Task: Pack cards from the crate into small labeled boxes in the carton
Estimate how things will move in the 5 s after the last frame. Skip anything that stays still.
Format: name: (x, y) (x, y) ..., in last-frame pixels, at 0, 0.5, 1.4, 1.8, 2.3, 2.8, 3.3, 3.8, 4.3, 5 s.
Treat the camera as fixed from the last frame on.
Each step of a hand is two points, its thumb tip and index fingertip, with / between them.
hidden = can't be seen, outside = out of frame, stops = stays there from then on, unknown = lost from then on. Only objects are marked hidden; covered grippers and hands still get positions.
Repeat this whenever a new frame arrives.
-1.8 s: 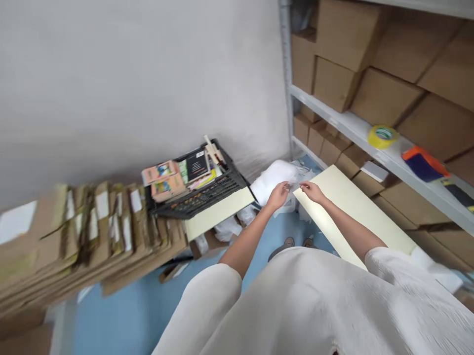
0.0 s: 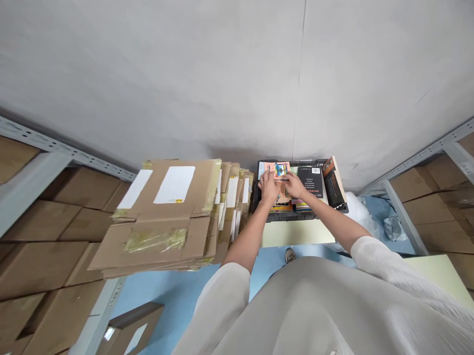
small pink illustrated card booklet: (278, 171) (292, 171) (444, 258) (452, 297) (451, 295) (434, 292) (435, 292) (440, 294) (436, 292) (446, 289)
left hand: (275, 183)/(276, 172) (281, 174)/(284, 171) (430, 247)/(441, 245) (435, 279)/(447, 284) (431, 277)/(440, 286) (413, 284)/(419, 290) (411, 287)/(422, 289) (415, 287)/(423, 292) (409, 289)/(414, 287) (432, 284)/(435, 283)
right hand: (285, 184)/(281, 177) (300, 175)/(296, 173) (461, 272)/(453, 266) (463, 314)/(456, 307) (453, 313)/(445, 307) (429, 309)/(425, 296) (415, 299)/(417, 293) (433, 305)/(432, 298) (433, 300)/(429, 298) (452, 300)/(437, 293)

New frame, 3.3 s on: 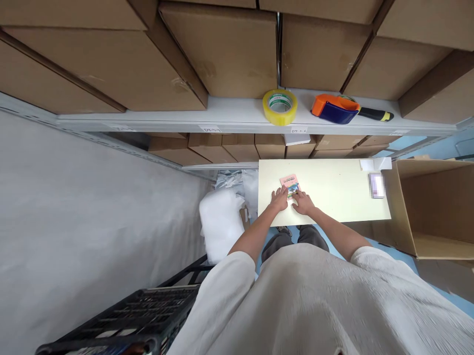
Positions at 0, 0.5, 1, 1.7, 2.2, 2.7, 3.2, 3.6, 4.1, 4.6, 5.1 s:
small pink illustrated card booklet: (290, 185) (291, 185) (290, 187) (285, 185) (280, 187) (282, 186) (292, 184) (280, 184) (280, 184) (270, 174) (268, 172)
left hand: (286, 202)/(289, 189) (286, 201)/(291, 192) (287, 206)/(288, 195) (283, 190)/(284, 184) (273, 197)/(272, 188) (279, 199)/(276, 189) (288, 194)/(289, 188) (277, 193)/(274, 186) (278, 209)/(282, 197) (271, 200)/(272, 186) (267, 196)/(269, 184)
right hand: (294, 204)/(292, 195) (297, 193)/(295, 186) (295, 191)/(295, 190) (294, 182)/(290, 188) (288, 192)/(286, 193) (289, 192)/(289, 190) (295, 189)/(295, 187) (286, 193)/(282, 193) (289, 203)/(283, 196) (281, 198)/(273, 186) (277, 192)/(271, 183)

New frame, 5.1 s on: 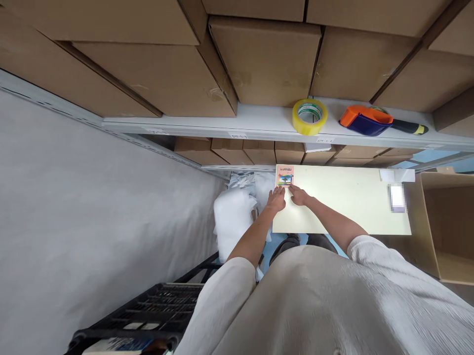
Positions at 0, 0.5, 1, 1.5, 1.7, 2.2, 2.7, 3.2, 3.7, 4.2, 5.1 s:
black and yellow utility knife: (408, 127) (408, 127) (408, 127) (400, 125) (398, 125) (412, 163) (386, 200) (382, 201) (388, 208) stops
orange and blue tape dispenser: (366, 120) (366, 120) (366, 120) (366, 120) (366, 120) (366, 120) (366, 120) (366, 120) (366, 120) (362, 120) (385, 174)
left hand: (282, 201)/(285, 188) (295, 199)/(297, 188) (322, 200)/(325, 193) (339, 208)/(341, 201) (341, 208)/(343, 200) (348, 203)/(350, 197) (350, 208)/(351, 203) (349, 209)/(350, 204) (343, 204)/(344, 200) (332, 203)/(334, 198) (338, 206)/(340, 202)
right hand: (293, 198)/(287, 187) (318, 195)/(313, 188) (395, 154)/(393, 144) (397, 133)/(394, 125) (397, 129)/(395, 124) (403, 171)/(405, 166) (381, 204)/(381, 203) (376, 207)/(375, 202) (385, 175)/(381, 166) (372, 131)/(367, 117) (381, 185)/(380, 183)

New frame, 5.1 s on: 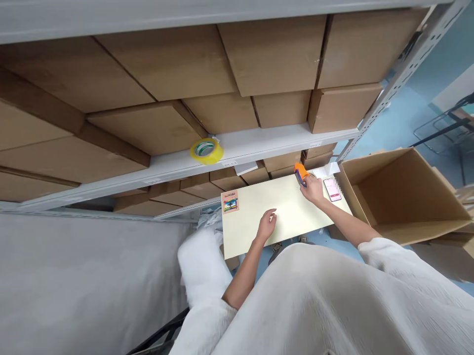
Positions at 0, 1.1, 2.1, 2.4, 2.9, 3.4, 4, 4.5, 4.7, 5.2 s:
orange and blue tape dispenser: (301, 175) (309, 196) (311, 199) stops
thin white foam wrap sheet: hidden hidden hidden hidden (209, 284) (200, 266) (209, 255) (215, 255) (215, 255) (194, 257)
left hand: (275, 215)/(277, 211) (282, 219)/(284, 215) (250, 246)/(249, 239) (229, 278)/(227, 269) (200, 310)/(197, 301) (189, 289)/(186, 282) (201, 266)/(197, 262) (212, 263)/(208, 259) (211, 264)/(208, 260) (197, 265)/(194, 259)
right hand: (302, 185)/(302, 183) (307, 205)/(309, 203) (267, 217)/(265, 217) (242, 245)/(241, 244) (215, 265)/(216, 265) (200, 249)/(200, 250) (206, 245)/(206, 246) (213, 248)/(211, 246) (212, 248)/(210, 246) (193, 247)/(191, 250)

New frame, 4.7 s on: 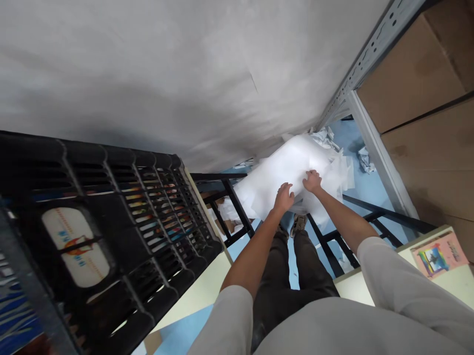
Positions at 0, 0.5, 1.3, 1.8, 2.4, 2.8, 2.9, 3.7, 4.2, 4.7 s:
small pink illustrated card booklet: (438, 256) (438, 256) (438, 256) (438, 256) (438, 256) (438, 256) (438, 256) (438, 256) (438, 256) (427, 250)
thin white foam wrap sheet: (298, 190) (307, 183) (387, 242) (415, 296) (405, 297) (398, 300) (397, 301) (397, 294) (397, 287) (393, 286)
left hand: (291, 193)/(293, 185) (300, 194)/(304, 184) (371, 260)/(386, 244) (392, 306)/(399, 290) (373, 299)/(384, 284) (364, 299)/(371, 289) (362, 299)/(367, 289) (360, 295)/(373, 283) (364, 289)/(379, 280) (361, 291)/(380, 282)
right hand: (303, 180)/(303, 174) (320, 177)/(313, 173) (411, 280)/(407, 254) (427, 341)/(422, 314) (404, 337)/(403, 314) (392, 343)/(391, 322) (391, 343)/(389, 322) (389, 334)/(389, 313) (411, 271)/(407, 264) (399, 247)/(407, 251)

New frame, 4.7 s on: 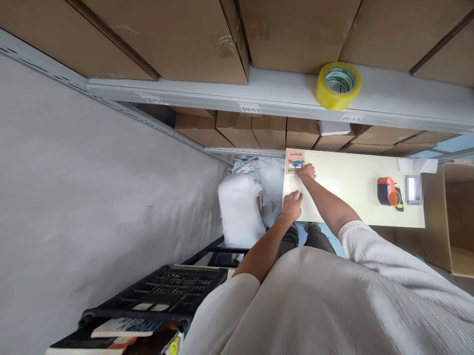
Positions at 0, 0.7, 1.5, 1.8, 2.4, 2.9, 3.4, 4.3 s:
small pink illustrated card booklet: (295, 162) (298, 161) (328, 189) (322, 194) (324, 195) (323, 193) (322, 192) (321, 190)
thin white foam wrap sheet: (307, 188) (307, 190) (312, 186) (312, 190) (320, 190) (326, 190) (321, 185) (320, 187)
left hand: (298, 207)/(303, 193) (299, 207)/(304, 193) (298, 203)/(301, 192) (298, 204)/(301, 192) (318, 208)/(321, 195) (320, 206)/(321, 192) (319, 205)/(319, 191) (320, 200)/(320, 191)
right hand: (297, 171)/(304, 167) (304, 167)/(304, 167) (334, 194)/(331, 194) (327, 200)/(324, 199) (337, 200)/(338, 197) (336, 199)/(338, 196) (328, 200)/(326, 191) (329, 197)/(326, 193)

